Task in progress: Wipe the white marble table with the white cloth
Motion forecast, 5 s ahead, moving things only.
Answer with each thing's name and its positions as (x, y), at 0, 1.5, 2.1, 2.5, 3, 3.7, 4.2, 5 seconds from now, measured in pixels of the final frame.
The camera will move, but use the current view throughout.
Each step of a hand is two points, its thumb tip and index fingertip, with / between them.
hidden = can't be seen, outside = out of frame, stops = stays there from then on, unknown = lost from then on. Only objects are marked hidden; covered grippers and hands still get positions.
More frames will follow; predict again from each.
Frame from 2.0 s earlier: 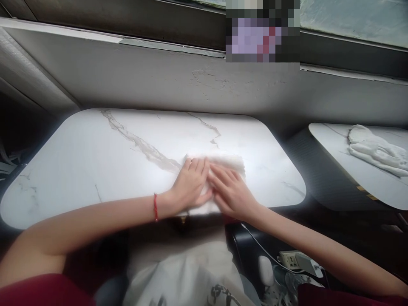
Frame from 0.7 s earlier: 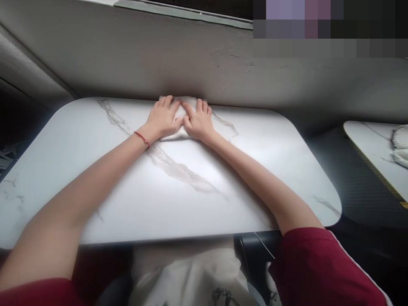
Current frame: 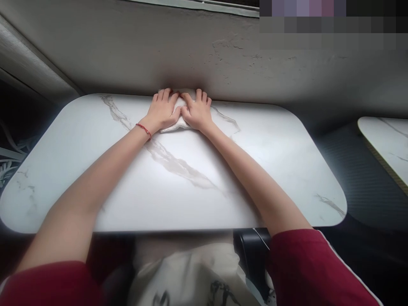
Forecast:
folded white cloth: (181, 110) (119, 128) (93, 115) (91, 123) (89, 192) (139, 125) (150, 109) (150, 108)
left hand: (180, 107)/(179, 94) (113, 128)/(111, 115) (81, 112)/(84, 105) (83, 123)/(84, 112) (82, 198)/(78, 173) (134, 127)/(131, 113) (145, 107)/(144, 97) (145, 107)/(144, 97)
right hand: (182, 104)/(183, 94) (118, 132)/(118, 113) (88, 115)/(92, 102) (87, 125)/(90, 109) (94, 200)/(86, 169) (139, 132)/(138, 111) (149, 114)/(152, 96) (147, 112)/(155, 93)

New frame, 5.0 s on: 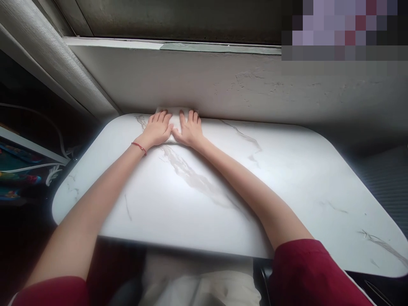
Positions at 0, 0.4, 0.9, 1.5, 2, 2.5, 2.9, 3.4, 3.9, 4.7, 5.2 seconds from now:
folded white cloth: (175, 125) (177, 138) (197, 206) (198, 184) (212, 157) (208, 143) (202, 138) (206, 141) (240, 200) (255, 148) (247, 132)
left hand: (171, 124)/(170, 115) (175, 142)/(171, 128) (199, 208)/(192, 180) (199, 184)/(201, 158) (210, 156)/(216, 142) (211, 143)/(211, 126) (205, 138)/(202, 120) (207, 144)/(204, 123) (243, 213)/(243, 176) (258, 151)/(254, 131) (248, 132)/(245, 120)
right hand: (172, 128)/(181, 112) (178, 143)/(181, 125) (203, 217)/(203, 185) (198, 194)/(185, 168) (208, 163)/(199, 141) (207, 148)/(198, 128) (204, 143)/(194, 125) (207, 146)/(197, 127) (241, 218)/(234, 181) (258, 156)/(249, 133) (250, 130)/(240, 116)

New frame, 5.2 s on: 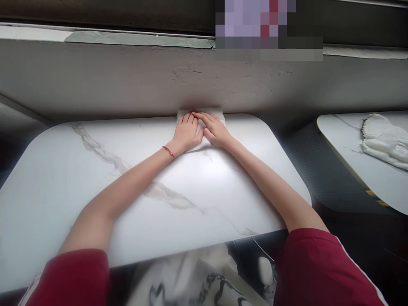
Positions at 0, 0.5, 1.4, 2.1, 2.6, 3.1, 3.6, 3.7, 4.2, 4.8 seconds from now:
folded white cloth: (201, 129) (206, 136) (250, 176) (245, 128) (248, 135) (260, 188) (229, 146) (223, 138) (215, 129) (215, 200)
left hand: (200, 129)/(198, 117) (206, 143)/(203, 125) (256, 187)/(248, 162) (247, 128)/(242, 116) (250, 139)/(244, 123) (266, 203)/(256, 173) (232, 153)/(226, 133) (225, 144)/(219, 126) (216, 132)/(210, 119) (217, 211)/(211, 180)
right hand: (201, 128)/(192, 114) (209, 141)/(199, 124) (258, 183)/(248, 160) (248, 125)/(240, 115) (253, 139)/(244, 122) (264, 202)/(259, 175) (234, 154)/(224, 133) (227, 144)/(217, 126) (218, 131)/(209, 117) (217, 212)/(211, 186)

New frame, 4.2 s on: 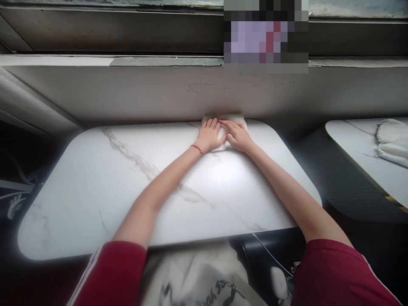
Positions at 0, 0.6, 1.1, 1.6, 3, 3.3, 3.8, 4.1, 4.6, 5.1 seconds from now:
folded white cloth: (224, 133) (224, 194) (209, 153) (202, 134) (169, 176) (160, 145) (155, 137) (155, 136) (155, 154) (125, 221)
left hand: (224, 134)/(219, 123) (226, 205)/(220, 177) (211, 158)/(206, 140) (201, 136)/(196, 124) (169, 180)/(166, 160) (161, 149)/(156, 134) (154, 140)/(151, 130) (154, 140)/(150, 130) (156, 160)/(149, 144) (120, 231)/(115, 201)
right hand: (227, 134)/(218, 122) (226, 206)/(221, 179) (212, 160)/(203, 141) (203, 137)/(195, 122) (170, 184)/(162, 163) (161, 150)/(154, 135) (155, 139)/(147, 127) (154, 139)/(147, 128) (156, 162)/(147, 145) (120, 240)/(108, 211)

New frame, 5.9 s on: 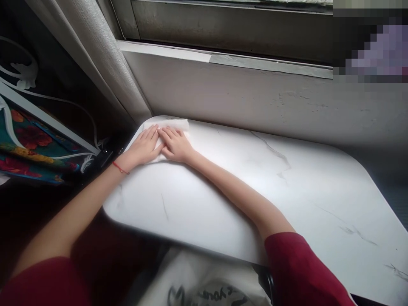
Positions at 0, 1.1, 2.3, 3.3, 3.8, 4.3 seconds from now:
folded white cloth: (163, 139) (160, 138) (179, 150) (218, 135) (221, 137) (252, 223)
left hand: (162, 144)/(159, 129) (156, 142)/(158, 127) (180, 155)/(175, 139) (218, 137)/(216, 125) (221, 140)/(218, 130) (246, 230)/(243, 202)
right hand: (163, 145)/(158, 131) (156, 144)/(154, 129) (178, 157)/(173, 143) (220, 140)/(216, 125) (223, 142)/(218, 127) (251, 244)/(257, 210)

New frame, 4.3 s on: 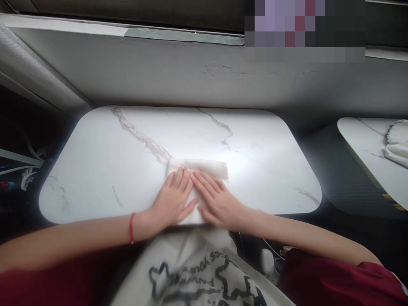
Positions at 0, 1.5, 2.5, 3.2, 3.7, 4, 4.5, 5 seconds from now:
folded white cloth: (197, 190) (209, 118) (222, 140) (252, 176) (255, 134) (253, 129) (248, 123) (266, 155)
left hand: (195, 198)/(193, 176) (211, 123)/(207, 109) (222, 139)/(216, 128) (252, 181)/(245, 159) (255, 135)/(252, 125) (253, 129)/(252, 117) (249, 123)/(246, 112) (268, 157)/(264, 141)
right hand: (198, 207)/(192, 178) (213, 125)/(207, 115) (224, 148)/(217, 135) (255, 183)/(247, 161) (259, 136)/(257, 122) (256, 126)/(253, 113) (251, 118)/(249, 108) (276, 150)/(268, 137)

